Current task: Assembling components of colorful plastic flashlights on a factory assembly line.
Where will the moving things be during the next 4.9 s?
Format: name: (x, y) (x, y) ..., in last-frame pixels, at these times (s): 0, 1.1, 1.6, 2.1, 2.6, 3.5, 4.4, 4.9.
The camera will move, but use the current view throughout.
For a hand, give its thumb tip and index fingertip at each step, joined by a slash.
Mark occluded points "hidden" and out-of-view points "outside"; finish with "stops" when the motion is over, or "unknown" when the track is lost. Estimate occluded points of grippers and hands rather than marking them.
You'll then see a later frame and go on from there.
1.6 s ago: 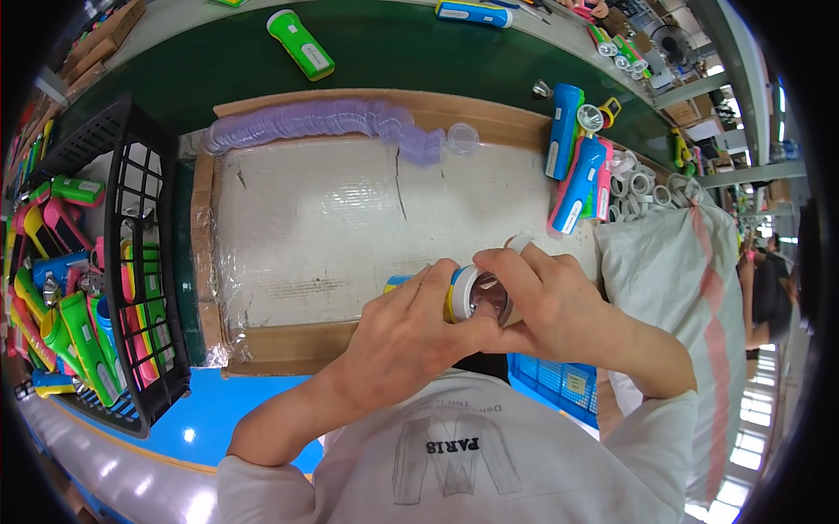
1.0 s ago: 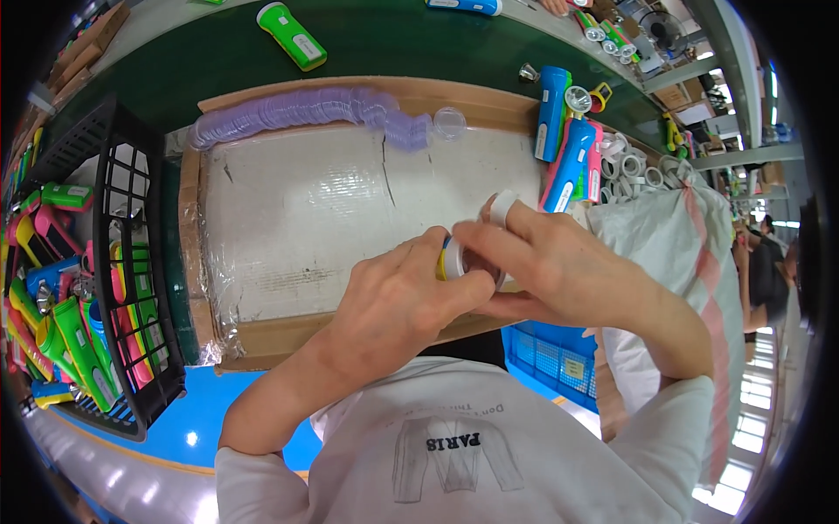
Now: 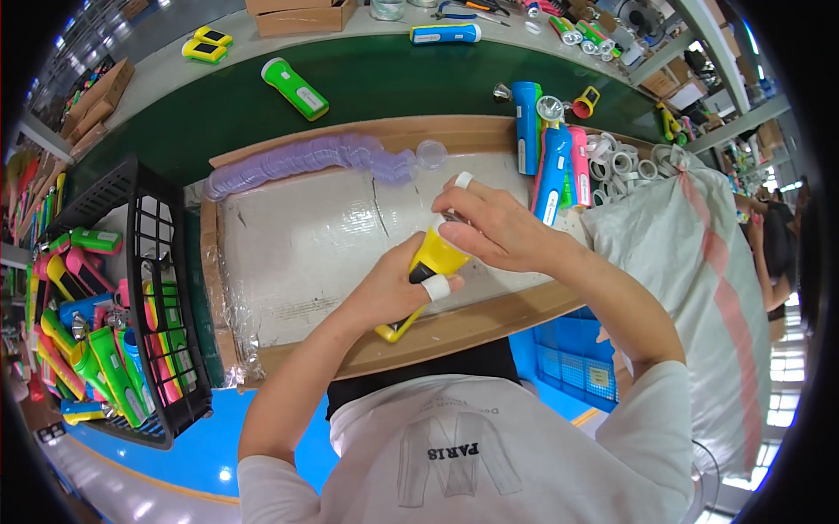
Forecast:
blue and yellow flashlight: (422, 278) (425, 41) stops
blue and pink flashlight: (551, 174) (551, 174) (551, 174) (554, 194) (509, 208) (504, 219) (468, 224) (474, 228)
white plastic ring: (451, 231) (461, 43) stops
clear round lens: hidden hidden (429, 156) (430, 156) (409, 159) (433, 147) (461, 209) (478, 218)
left hand: (459, 283)/(440, 240) (421, 164)/(433, 146) (412, 169)/(429, 148) (412, 163)/(429, 140) (411, 162)/(427, 131) (435, 167)/(437, 141) (469, 245)/(475, 210) (487, 240)/(467, 195)
right hand: (446, 232)/(452, 219) (601, 196)/(603, 192) (557, 190)/(566, 185) (542, 143)/(570, 117) (499, 211)/(529, 148) (505, 215)/(524, 151) (458, 252)/(477, 191) (475, 255)/(496, 213)

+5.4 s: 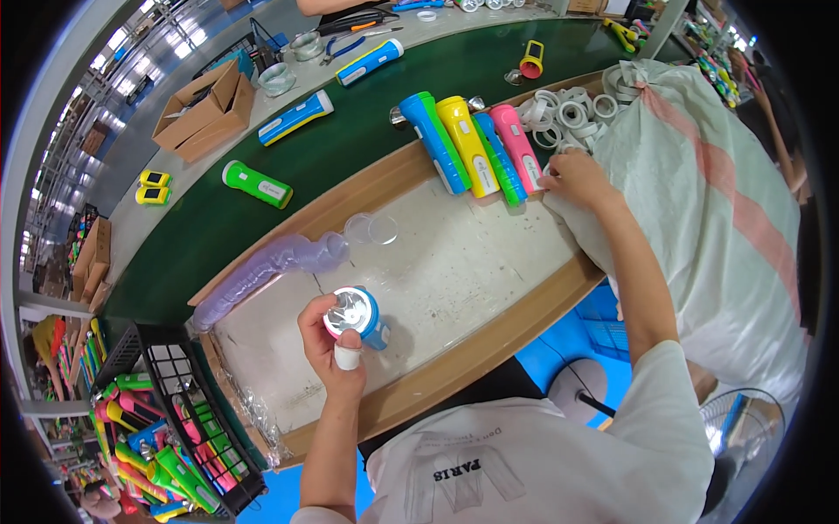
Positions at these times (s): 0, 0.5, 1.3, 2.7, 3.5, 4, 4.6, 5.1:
blue and pink flashlight: (359, 318) (370, 320) (364, 333) (377, 342) (383, 334) (398, 458) (400, 387) (366, 421)
white plastic ring: (551, 173) (390, 298) (346, 342) (378, 349) (355, 343) hidden hidden (343, 424)
clear round lens: (347, 312) (368, 316) (376, 328) (416, 337) (413, 321) hidden hidden hidden
left hand: (354, 334)/(327, 294) (382, 339)/(354, 298) (386, 349)/(372, 321) (415, 357)/(416, 342) (412, 342)/(400, 305) (436, 467)/(437, 426) (402, 402)/(391, 362) (401, 446)/(413, 396)
right hand: (554, 171)/(560, 163) (426, 313)/(423, 294) (378, 370)/(373, 331) (427, 362)/(398, 316) (409, 349)/(364, 304) (420, 446)/(397, 418) (400, 372)/(363, 339) (386, 419)/(332, 375)

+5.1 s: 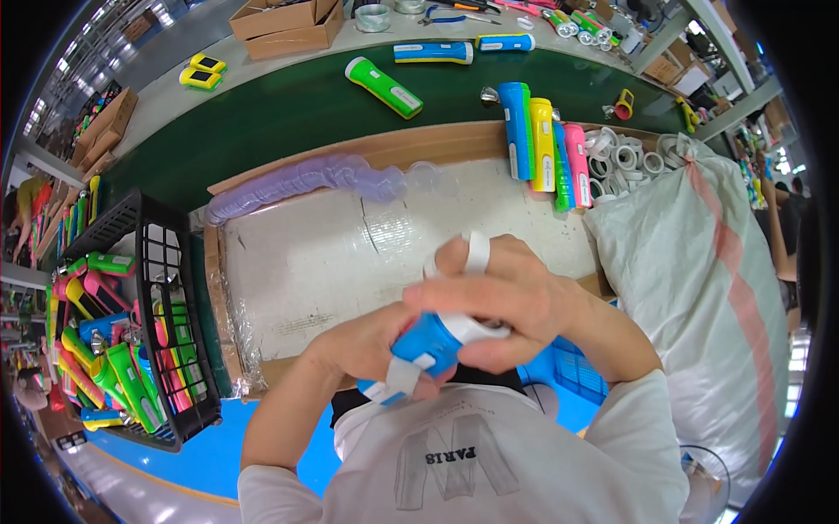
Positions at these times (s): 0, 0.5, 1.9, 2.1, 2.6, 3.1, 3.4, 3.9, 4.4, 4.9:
blue and pink flashlight: (419, 354) (400, 271) (398, 272) (408, 275) (399, 289) (401, 288) (405, 297) (405, 294) (409, 290) (415, 292)
white plastic ring: (472, 325) (422, 234) (427, 263) (429, 266) (423, 285) (424, 287) (434, 289) (443, 287) (447, 286) (452, 288)
clear round lens: hidden (438, 237) (438, 268) (439, 270) (432, 284) (435, 288) hidden hidden hidden (469, 289)
left hand: (437, 393)/(459, 344) (436, 311)/(429, 264) (420, 294)/(402, 247) (408, 302)/(409, 248) (411, 310)/(418, 275) (419, 313)/(431, 286) (445, 316)/(454, 296) (443, 313)/(454, 292) (445, 311)/(459, 286) (447, 310)/(464, 284)
right hand: (459, 349)/(422, 287) (427, 284)/(432, 244) (422, 311)/(434, 262) (421, 321)/(440, 265) (412, 330)/(439, 280) (426, 324)/(444, 278) (464, 323)/(426, 276) (470, 325)/(446, 263) (470, 315)/(447, 260) (465, 317)/(461, 255)

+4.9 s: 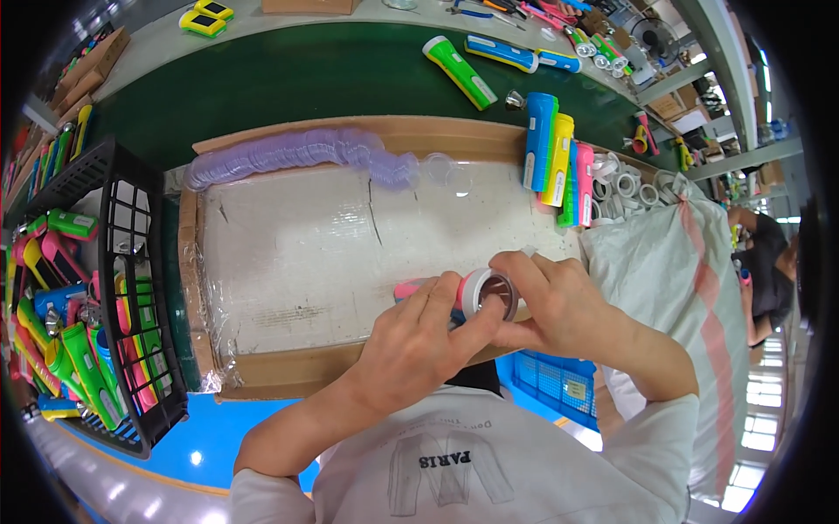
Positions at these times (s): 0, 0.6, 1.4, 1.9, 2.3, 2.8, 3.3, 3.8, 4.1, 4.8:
blue and pink flashlight: (448, 297) (478, 267) (487, 75) stops
blue and green flashlight: (539, 141) (539, 141) (541, 133) (516, 173) (505, 205) (475, 247) (453, 245) (453, 246) (447, 239) (461, 245)
white plastic ring: (489, 296) (505, 184) (509, 69) (520, 63) stops
clear round lens: hidden hidden (461, 175) (461, 175) (461, 175) (461, 175) (461, 175) (453, 177) (498, 169) (466, 240)
left hand: (464, 313)/(491, 289) (455, 290)/(489, 262) (414, 114)/(418, 73) (508, 144)/(481, 118) (515, 203)/(495, 145) (453, 269)/(456, 203) (452, 293)/(437, 210) (443, 271)/(428, 217) (437, 264)/(420, 211) (453, 277)/(437, 215)
right hand: (488, 325)/(495, 260) (479, 295)/(483, 247) (532, 150)/(554, 145) (505, 197)/(521, 172) (530, 203)/(532, 192) (511, 200)/(506, 170) (423, 315)/(443, 205) (448, 196)/(458, 178) (474, 199)/(485, 178) (472, 272)/(466, 239)

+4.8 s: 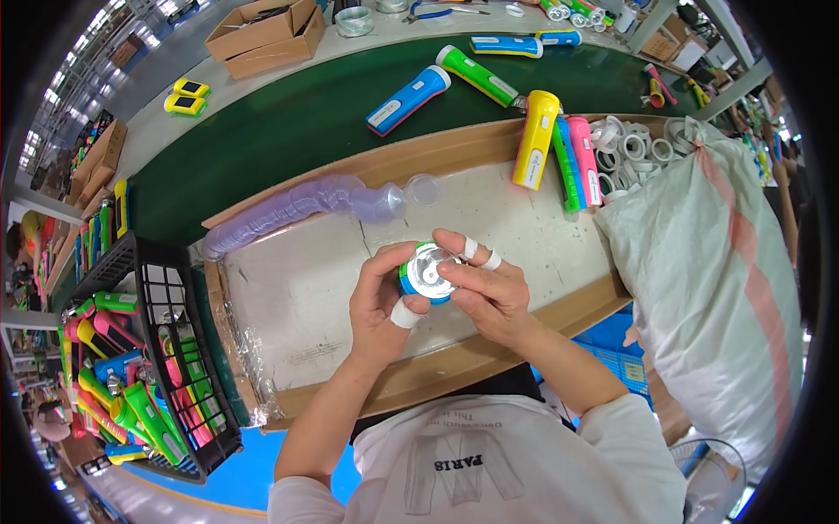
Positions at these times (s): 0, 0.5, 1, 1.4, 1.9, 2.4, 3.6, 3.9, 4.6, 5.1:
blue and green flashlight: (426, 276) (449, 273) (445, 284) (454, 275) (463, 269) (436, 290) (314, 301) (328, 310) (342, 291) (355, 303)
white plastic ring: hidden hidden hidden hidden (613, 183) (457, 273) (418, 283) (431, 288) (435, 261) (443, 275)
clear round lens: (435, 269) (469, 253) (451, 271) (440, 270) (432, 277) (451, 271) hidden hidden (452, 256) (459, 270)
left hand: (431, 306)/(408, 249) (457, 309)/(425, 248) (456, 311)/(433, 250) (448, 304)/(425, 251) (437, 305)/(416, 254) (440, 302)/(420, 246) (429, 303)/(449, 284) (443, 310)/(460, 288) (427, 295)/(451, 263) (426, 289)/(454, 260)
right hand: (451, 297)/(437, 267) (469, 264)/(466, 224) (471, 257)/(447, 241) (465, 246)/(454, 221) (609, 199)/(613, 194) (439, 320)/(454, 274) (469, 308)/(412, 265) (475, 319)/(432, 271) (465, 305)/(441, 248) (452, 288)/(455, 248)

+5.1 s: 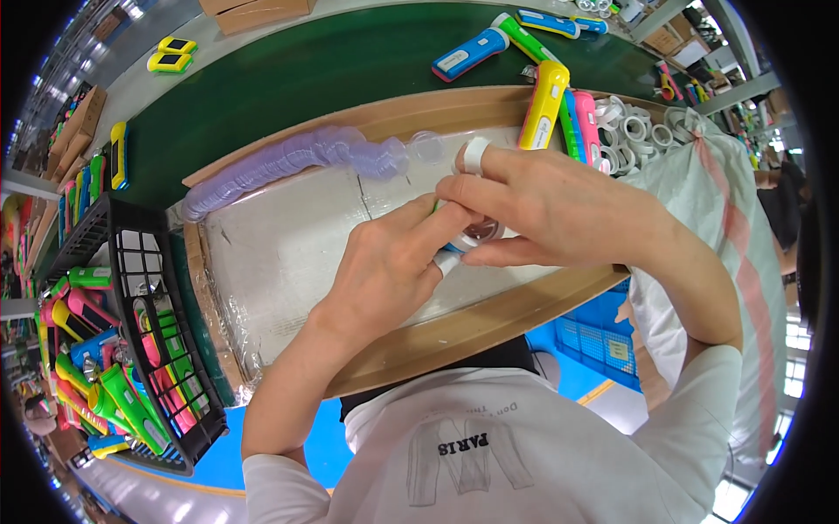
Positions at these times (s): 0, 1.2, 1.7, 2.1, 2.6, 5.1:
blue and green flashlight: (448, 229) (510, 159) (462, 34) stops
yellow and pink flashlight: (543, 107) (543, 107) (543, 107) (543, 107) (543, 107) (420, 254)
white plastic ring: (477, 228) hidden (473, 28) stops
white plastic ring: hidden hidden hidden (599, 176) (475, 248) (486, 206)
white plastic ring: hidden hidden hidden (596, 206) (607, 231) (607, 231)
left hand: (438, 250)/(474, 217) (451, 213)/(441, 176) (435, 162)/(452, 136) (417, 176)/(434, 149) (449, 229)/(451, 202) (416, 286)/(381, 220)
right hand: (473, 246)/(480, 203) (471, 149)/(475, 146) (607, 173)/(610, 170) (601, 186)/(609, 192) (472, 274)/(479, 252) (472, 228)/(475, 201)

